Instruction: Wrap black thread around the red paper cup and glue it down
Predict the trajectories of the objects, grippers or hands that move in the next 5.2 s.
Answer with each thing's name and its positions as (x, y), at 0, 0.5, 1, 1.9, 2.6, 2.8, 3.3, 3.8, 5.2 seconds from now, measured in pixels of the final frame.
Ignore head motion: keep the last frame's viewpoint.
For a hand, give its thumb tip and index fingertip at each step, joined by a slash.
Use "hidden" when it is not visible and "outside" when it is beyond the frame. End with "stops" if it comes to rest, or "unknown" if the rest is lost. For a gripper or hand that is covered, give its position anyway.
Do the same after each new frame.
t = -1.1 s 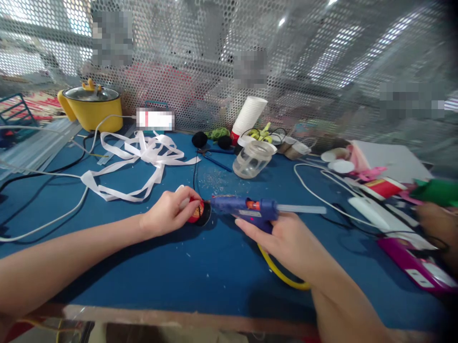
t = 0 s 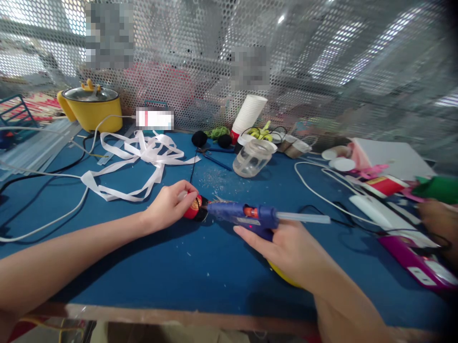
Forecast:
red paper cup with black thread band: (195, 208) (195, 208) (198, 212) (198, 212) (198, 213) (199, 214) (200, 214) (202, 221) (203, 220)
blue hot glue gun: (248, 215) (249, 211) (245, 204) (287, 144) (279, 148) stops
black thread: (192, 173) (192, 173) (192, 173) (192, 173) (192, 173) (192, 173) (218, 179) (222, 182) (207, 187)
left hand: (195, 194)/(195, 198) (195, 196)/(196, 199) (196, 203)/(198, 203) (196, 205)/(200, 204) (196, 205)/(199, 204) (198, 210)/(203, 209) (197, 204)/(201, 199) (202, 207)/(203, 204) (200, 207)/(201, 205)
right hand: (237, 223)/(235, 223) (237, 219)/(238, 225) (234, 214)/(250, 232) (273, 151)/(274, 155) (297, 138)/(299, 155) (229, 171)/(230, 188) (215, 183)/(216, 189) (221, 181)/(222, 187) (208, 194)/(210, 202)

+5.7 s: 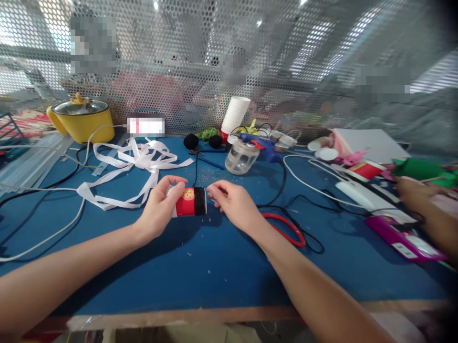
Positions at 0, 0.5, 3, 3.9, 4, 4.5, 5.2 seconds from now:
red paper cup with black thread band: (189, 202) (187, 200) (196, 213) (191, 207) stops
blue hot glue gun: (262, 146) (262, 146) (263, 146) (247, 184) (244, 189) (239, 203) (237, 209)
left hand: (186, 183)/(184, 184) (183, 186)/(184, 182) (193, 200)/(197, 205) (189, 197)/(193, 199) (189, 196)/(192, 198) stops
right hand: (208, 188)/(207, 196) (197, 202)/(201, 201) (258, 147)/(262, 150) (234, 195)/(237, 209) (234, 200)/(243, 219) (228, 217)/(251, 237) (229, 219)/(236, 233)

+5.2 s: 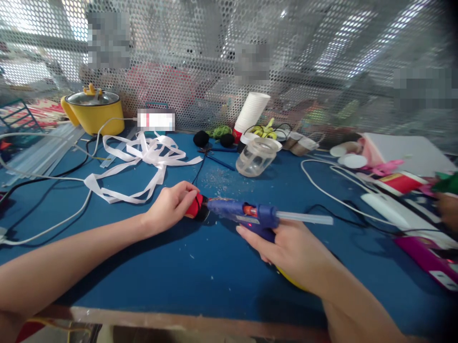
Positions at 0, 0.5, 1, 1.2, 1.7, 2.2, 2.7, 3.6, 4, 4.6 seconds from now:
blue hot glue gun: (248, 214) (248, 214) (251, 208) (251, 213) (252, 204) (254, 202) (253, 207) (253, 211) (250, 201) (251, 209)
left hand: (195, 192)/(197, 195) (195, 192)/(197, 195) (195, 196)/(198, 195) (196, 196)/(199, 196) (196, 199)/(201, 199) (195, 201)/(201, 200) (195, 199)/(199, 200) (195, 198)/(199, 198) (195, 202)/(201, 201) (195, 197)/(199, 198)
right hand: (238, 224)/(245, 240) (241, 225)/(242, 236) (238, 221)/(263, 250) (238, 224)/(267, 256) (241, 218)/(264, 242) (241, 216)/(265, 243) (241, 220)/(269, 247) (240, 224)/(264, 249) (238, 214)/(262, 239) (238, 222)/(258, 244)

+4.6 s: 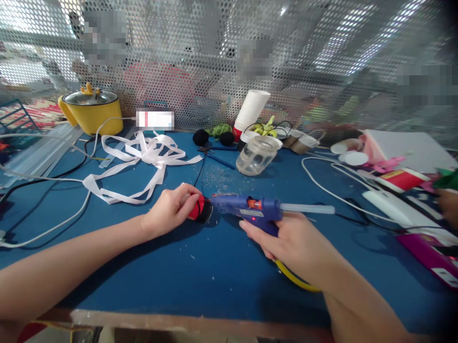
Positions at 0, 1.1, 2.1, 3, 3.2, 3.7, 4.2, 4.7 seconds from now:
red paper cup with black thread band: (198, 208) (196, 206) (200, 211) (201, 218) (201, 219) (208, 227) stops
blue hot glue gun: (252, 209) (299, 146) (285, 144) stops
black thread: (199, 173) (199, 173) (199, 173) (228, 175) (231, 175) (227, 180) (219, 184) (215, 186)
left hand: (195, 197)/(199, 198) (194, 194)/(197, 195) (196, 201)/(202, 201) (201, 202)/(203, 202) (203, 203)/(204, 203) (204, 214)/(209, 213) (202, 216)/(209, 214) (201, 217)/(209, 215)
right hand: (239, 222)/(259, 244) (281, 154)/(283, 162) (276, 157)/(274, 165) (220, 184)/(220, 185) (223, 182)/(222, 185) (217, 184)/(218, 188) (211, 189)/(214, 196) (207, 193)/(210, 199)

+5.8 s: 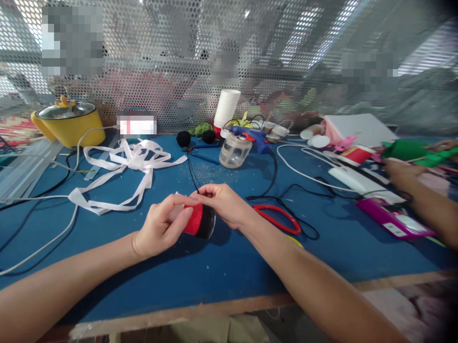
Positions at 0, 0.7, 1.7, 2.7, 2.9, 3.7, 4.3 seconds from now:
red paper cup with black thread band: (197, 220) (190, 201) (195, 214) (192, 211) (190, 210) (183, 203) (183, 203)
blue hot glue gun: (255, 137) (255, 137) (255, 137) (255, 135) (264, 124) (232, 197) (227, 205)
black thread: (195, 186) (189, 172) (186, 172) (182, 170) stops
left hand: (187, 210)/(195, 204) (184, 202)/(190, 189) (192, 202)/(202, 196) (189, 198)/(194, 200) (187, 196)/(192, 199) (181, 189)/(185, 192) (181, 188)/(185, 192)
right hand: (189, 197)/(192, 199) (203, 181)/(210, 201) (208, 179)/(185, 186) (253, 133)/(254, 142) (256, 132)/(257, 137) (220, 210)/(245, 234) (220, 215)/(244, 235)

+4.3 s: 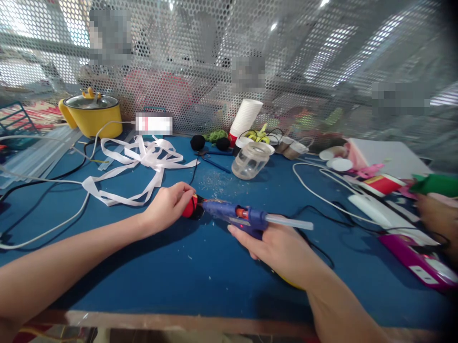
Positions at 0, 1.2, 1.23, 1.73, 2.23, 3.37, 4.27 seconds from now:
blue hot glue gun: (239, 216) (239, 218) (239, 218) (242, 218) (243, 218) (241, 220) (243, 204)

